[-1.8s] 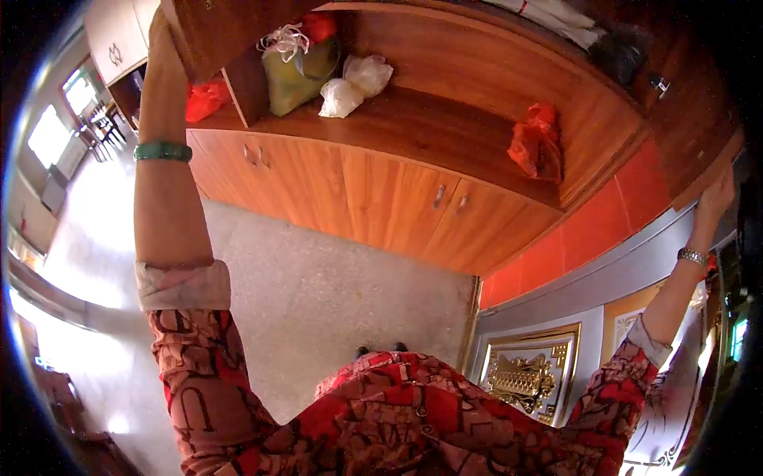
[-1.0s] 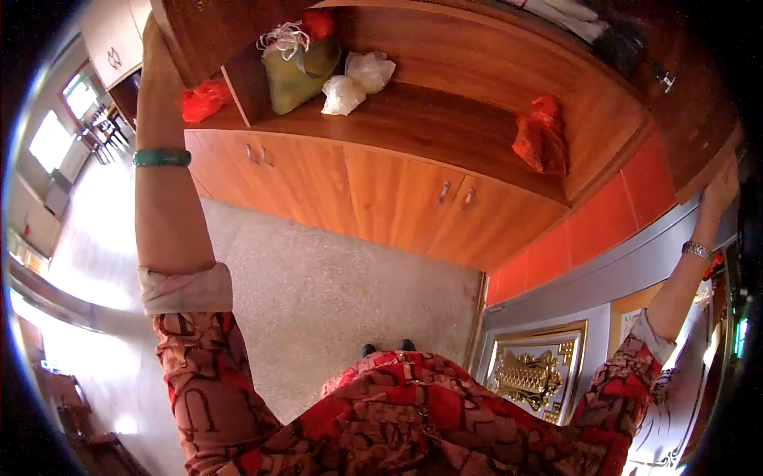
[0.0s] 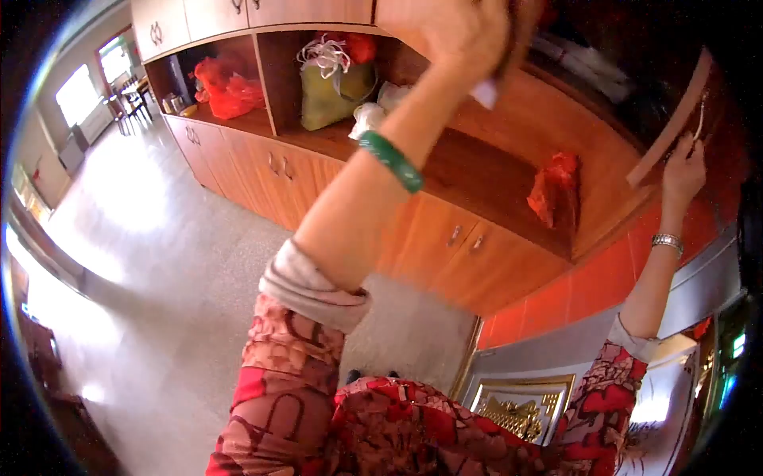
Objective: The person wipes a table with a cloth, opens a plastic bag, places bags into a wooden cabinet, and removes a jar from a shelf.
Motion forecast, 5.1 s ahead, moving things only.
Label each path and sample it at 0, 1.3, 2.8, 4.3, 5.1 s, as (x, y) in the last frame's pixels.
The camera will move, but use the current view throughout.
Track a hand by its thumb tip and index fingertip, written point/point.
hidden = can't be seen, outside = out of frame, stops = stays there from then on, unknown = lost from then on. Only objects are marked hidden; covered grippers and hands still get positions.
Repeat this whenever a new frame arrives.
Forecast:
wooden cabinet door: (520, 36) (482, 8) (456, 21) hidden hidden
wooden cabinet door: (682, 125) (614, 91) hidden hidden hidden
red smiley-face plastic bag: (232, 102) (232, 102) (232, 102) (232, 102) (242, 132)
bundle of red and clear plastic bags: (248, 90) (248, 90) (248, 90) (222, 98) (217, 108)
left hand: (530, 8)/outside (562, 41)/(554, 29) (229, 295)/(232, 299) (183, 158)/(188, 160) (210, 135)/(216, 135)
right hand: (686, 132)/(688, 133) (594, 49)/(601, 43) (280, 201)/(282, 204) (236, 112)/(234, 90) (232, 123)/(229, 104)

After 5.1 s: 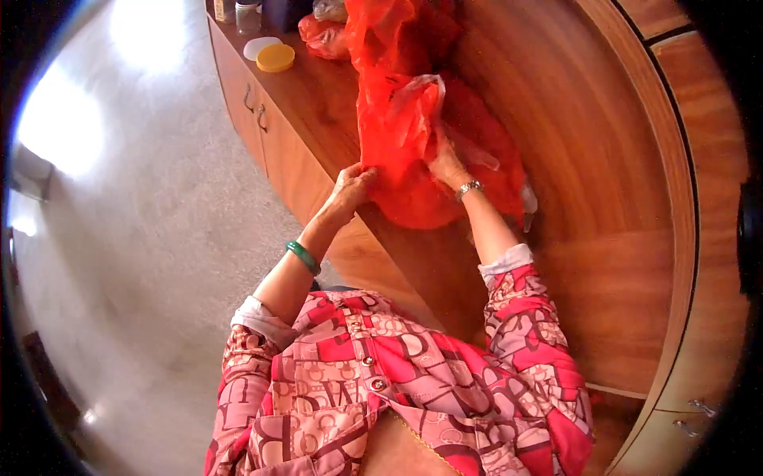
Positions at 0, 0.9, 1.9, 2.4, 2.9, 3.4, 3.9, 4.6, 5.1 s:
red smiley-face plastic bag: (417, 178) (369, 142) (313, 179) (305, 177) (301, 163) (277, 202) (260, 204) (222, 185) (284, 219)
bundle of red and clear plastic bags: (420, 113) (498, 91) (460, 151) (461, 167) stops
left hand: (378, 168)/(383, 168) (310, 138)/(317, 138) (221, 197)/(230, 177) (205, 185)/(222, 168) (191, 177)/(212, 158) (192, 232)/(193, 213) (188, 242)/(193, 226) (191, 200)/(199, 190) (243, 226)/(255, 222)
right hand: (416, 155)/(436, 115) (486, 113)/(496, 97) (461, 174)/(483, 132) (415, 234)/(432, 209) (472, 167)/(468, 164) (405, 196)/(398, 157) (312, 162)/(313, 135) (273, 193)/(284, 137) (315, 166)/(321, 140)

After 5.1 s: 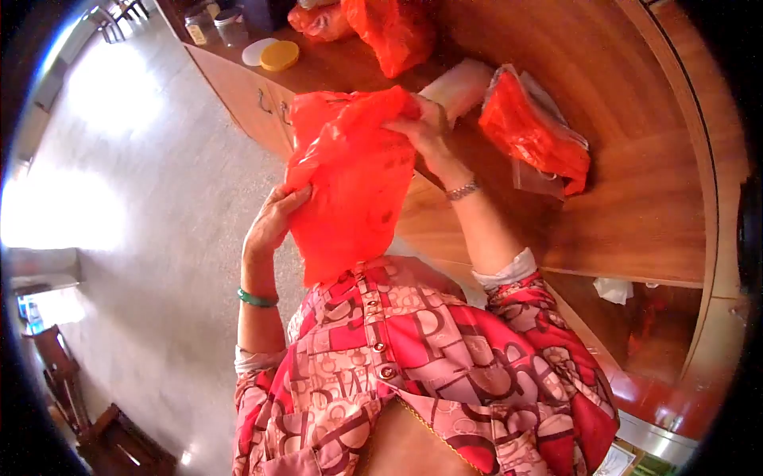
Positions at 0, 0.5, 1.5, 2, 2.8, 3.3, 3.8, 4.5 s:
red smiley-face plastic bag: (348, 178) (366, 194) (400, 244) (449, 232) (518, 280) (639, 278) (651, 233) (654, 192)
tangle of white plastic string: hidden hidden hidden (652, 200) (652, 200) (657, 206) (652, 187) (621, 229)
left hand: (306, 187)/(318, 182) (332, 200)/(344, 183) (384, 232)/(384, 220) (404, 222)/(382, 182) (512, 253)/(517, 231) (654, 191)/(675, 168) (648, 149)/(654, 134) (617, 217)/(635, 205)
right hand: (383, 124)/(388, 97) (377, 164)/(369, 117) (442, 214)/(427, 210) (472, 227)/(472, 235) (525, 286)/(527, 263) (640, 289)/(644, 285) (660, 236)/(661, 235) (666, 197)/(664, 198)

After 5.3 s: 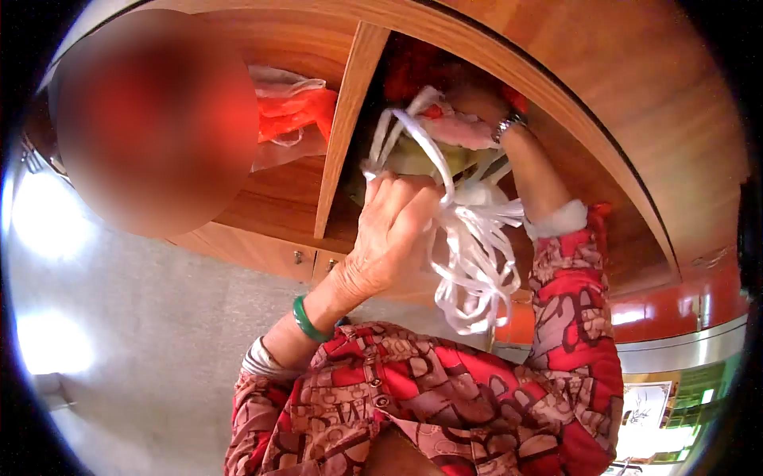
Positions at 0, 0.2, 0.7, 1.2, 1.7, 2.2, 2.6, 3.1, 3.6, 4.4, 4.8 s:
tangle of white plastic string: (465, 238) (454, 259) (430, 189) (436, 176) (438, 180) (445, 179) (459, 219) (460, 265) (483, 285) (531, 290) (538, 262)
left hand: (423, 222)/(437, 193) (407, 240)/(411, 212) (409, 194)/(391, 178) (427, 160)/(443, 141) (429, 174)/(448, 156) (431, 178)/(426, 157) (434, 196)/(422, 179) (455, 281)/(476, 248) (499, 271)/(493, 247) (552, 272)/(547, 272) (567, 248)/(559, 248)
right hand: (445, 92)/(433, 67) (438, 89)/(426, 58) (457, 103)/(444, 56) (446, 106)/(433, 60) (434, 121)/(420, 87) (423, 117)/(410, 90) (467, 172)/(485, 114) (491, 261)/(491, 245) (478, 303)/(492, 271) (527, 312)/(553, 292) (537, 297)/(535, 294)

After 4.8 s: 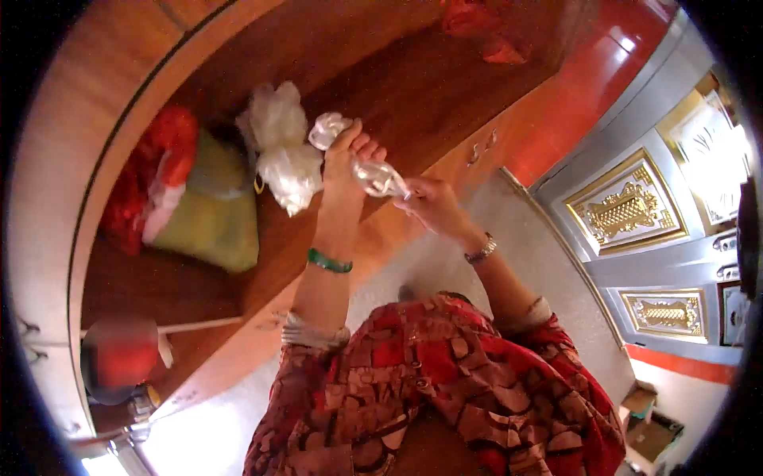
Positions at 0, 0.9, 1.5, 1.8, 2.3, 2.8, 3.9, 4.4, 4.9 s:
tangle of white plastic string: (364, 164) (443, 90) (390, 87) (381, 126) (342, 141) (309, 119) (238, 141) (218, 135) hidden
green tote bag stuffed with bags: (203, 202) (203, 202) (203, 202) (203, 202) (203, 202) (222, 206) (206, 222) (189, 233) (197, 227)
left hand: (358, 123)/(349, 136) (434, 87)/(433, 87) (384, 89)/(387, 91) (382, 121)/(375, 97) (338, 120)/(323, 110) (193, 142)/(176, 139) (201, 162)/(187, 157) (184, 165)/(164, 156) (198, 148)/(195, 140)
right hand: (400, 199)/(402, 193) (454, 90)/(452, 92) (411, 119)/(412, 105) (412, 96)/(397, 84) (340, 162)/(329, 142) (306, 126)/(300, 107) (197, 151)/(188, 142) (197, 136)/(192, 127) (204, 124)/(202, 118)

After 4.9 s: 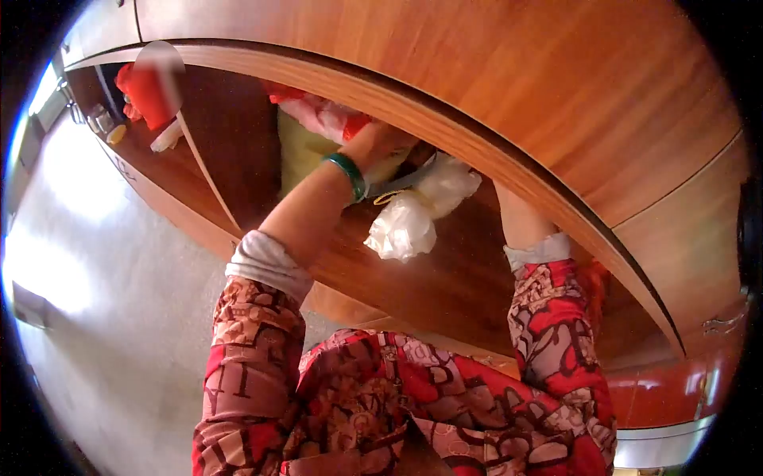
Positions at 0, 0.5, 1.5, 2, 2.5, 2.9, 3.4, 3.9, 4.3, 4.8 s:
green tote bag stuffed with bags: (316, 149) (316, 143) (357, 164) (318, 146) (339, 159) (340, 156) (338, 159) (306, 150) stops
tied bundle of white plastic bags: (420, 211) (420, 211) (420, 211) (420, 211) (420, 211) (420, 211) (422, 210) (438, 207) (444, 203) (466, 214)
left hand: (413, 134)/(416, 124) (405, 127)/(406, 119) (377, 117)/(374, 109) (408, 131)/(409, 115) (325, 78)/(318, 70) (315, 82)/(308, 75) (306, 65)/(299, 59) (205, 150)/(205, 134) (203, 274)/(204, 269) (197, 319)/(198, 318)
right hand: (432, 125)/(435, 116) (442, 125)/(444, 120) (441, 122)/(445, 110) (332, 76)/(343, 55) (337, 79)/(349, 58) (409, 127)/(424, 98) (419, 213)/(419, 206) (446, 219)/(448, 212) (427, 200)/(434, 188) (454, 214)/(464, 203)

